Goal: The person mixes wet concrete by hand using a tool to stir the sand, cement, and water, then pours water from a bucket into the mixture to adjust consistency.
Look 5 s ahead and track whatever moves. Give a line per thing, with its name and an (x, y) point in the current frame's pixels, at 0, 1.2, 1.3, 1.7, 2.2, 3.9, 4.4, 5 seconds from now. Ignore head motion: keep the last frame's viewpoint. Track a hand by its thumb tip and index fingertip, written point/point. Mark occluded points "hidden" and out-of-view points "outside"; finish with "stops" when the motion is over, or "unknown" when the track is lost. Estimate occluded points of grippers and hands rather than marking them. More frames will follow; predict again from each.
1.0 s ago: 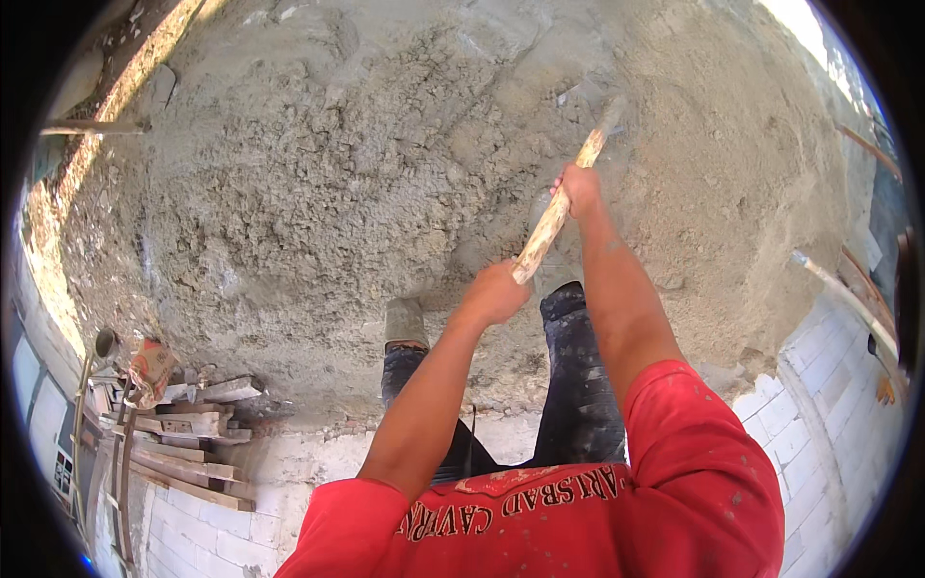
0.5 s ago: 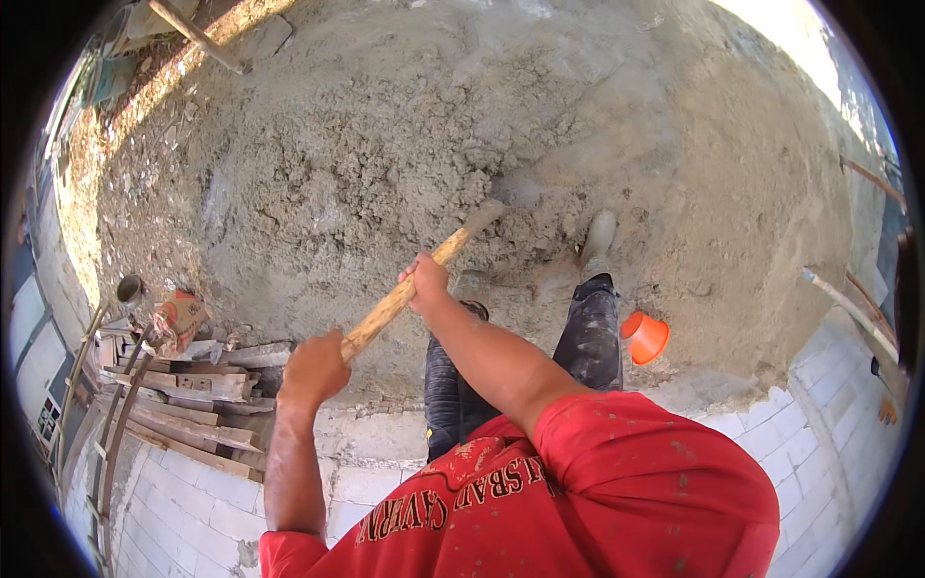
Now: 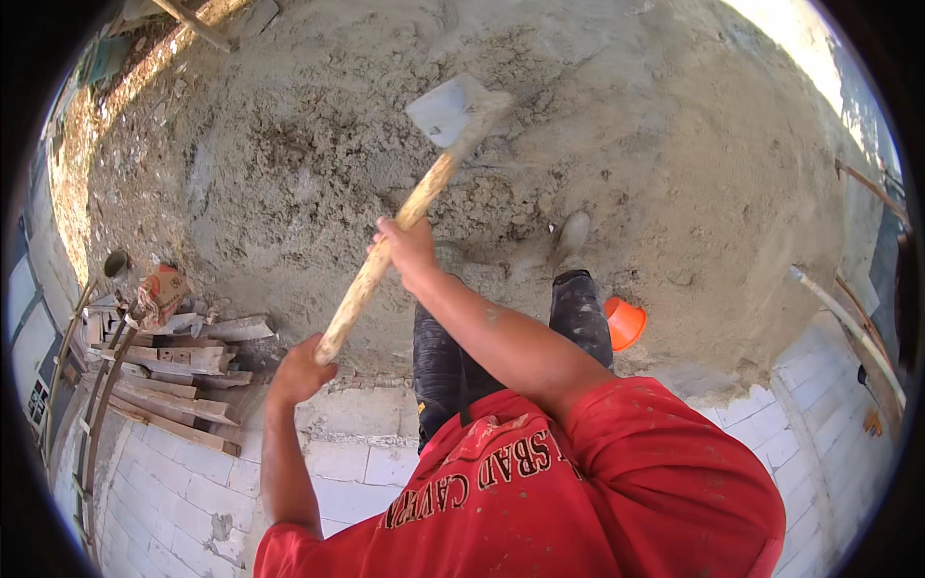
wooden-handled hoe: (422, 198) (324, 231) (372, 204) (634, 63) (515, 77) (317, 229) (469, 20) (368, 37)
left hand: (330, 360)/(322, 344) (252, 432)/(248, 410) (301, 391)/(295, 369) (632, 148)/(621, 149) (505, 153)/(498, 156) (285, 381)/(282, 374) (501, 140)/(493, 139) (372, 94)/(373, 100)
right hand: (390, 215)/(399, 216) (282, 276)/(288, 281) (339, 232)/(345, 236) (622, 73)/(625, 80) (508, 88)/(512, 93) (310, 244)/(315, 245) (462, 41)/(467, 44) (375, 41)/(382, 44)

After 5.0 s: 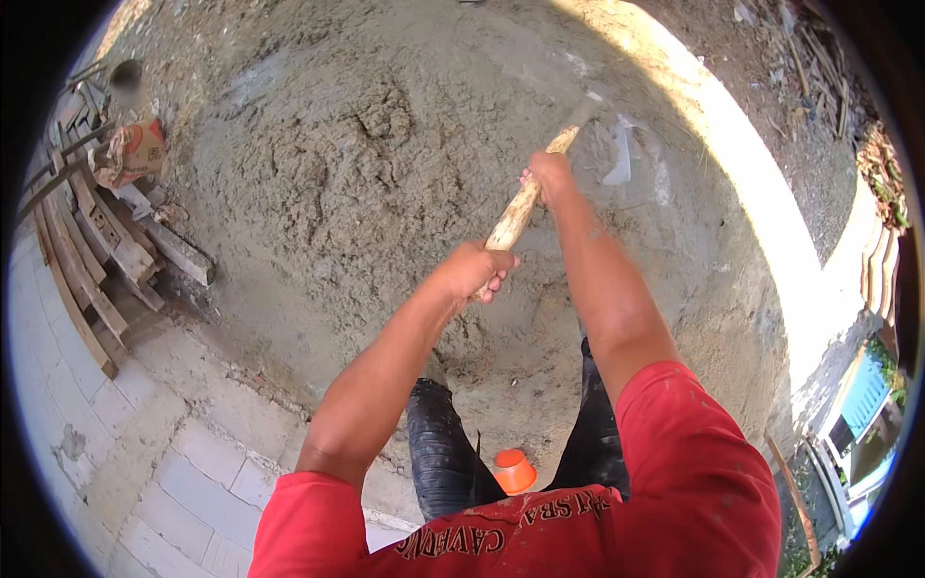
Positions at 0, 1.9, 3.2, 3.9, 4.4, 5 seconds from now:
wooden-handled hoe: (546, 163) (267, 289) (330, 310) (524, 183) (160, 260) (621, 244)
left hand: (518, 262)/(510, 262) (162, 474)/(154, 447) (224, 467)/(215, 441) (479, 274)/(474, 273) (127, 436)/(122, 411) (594, 335)/(585, 332)
right hand: (536, 153)/(535, 156) (209, 318)/(233, 311) (282, 316)/(294, 318) (521, 177)/(522, 178) (173, 232)/(174, 238) (617, 238)/(616, 243)

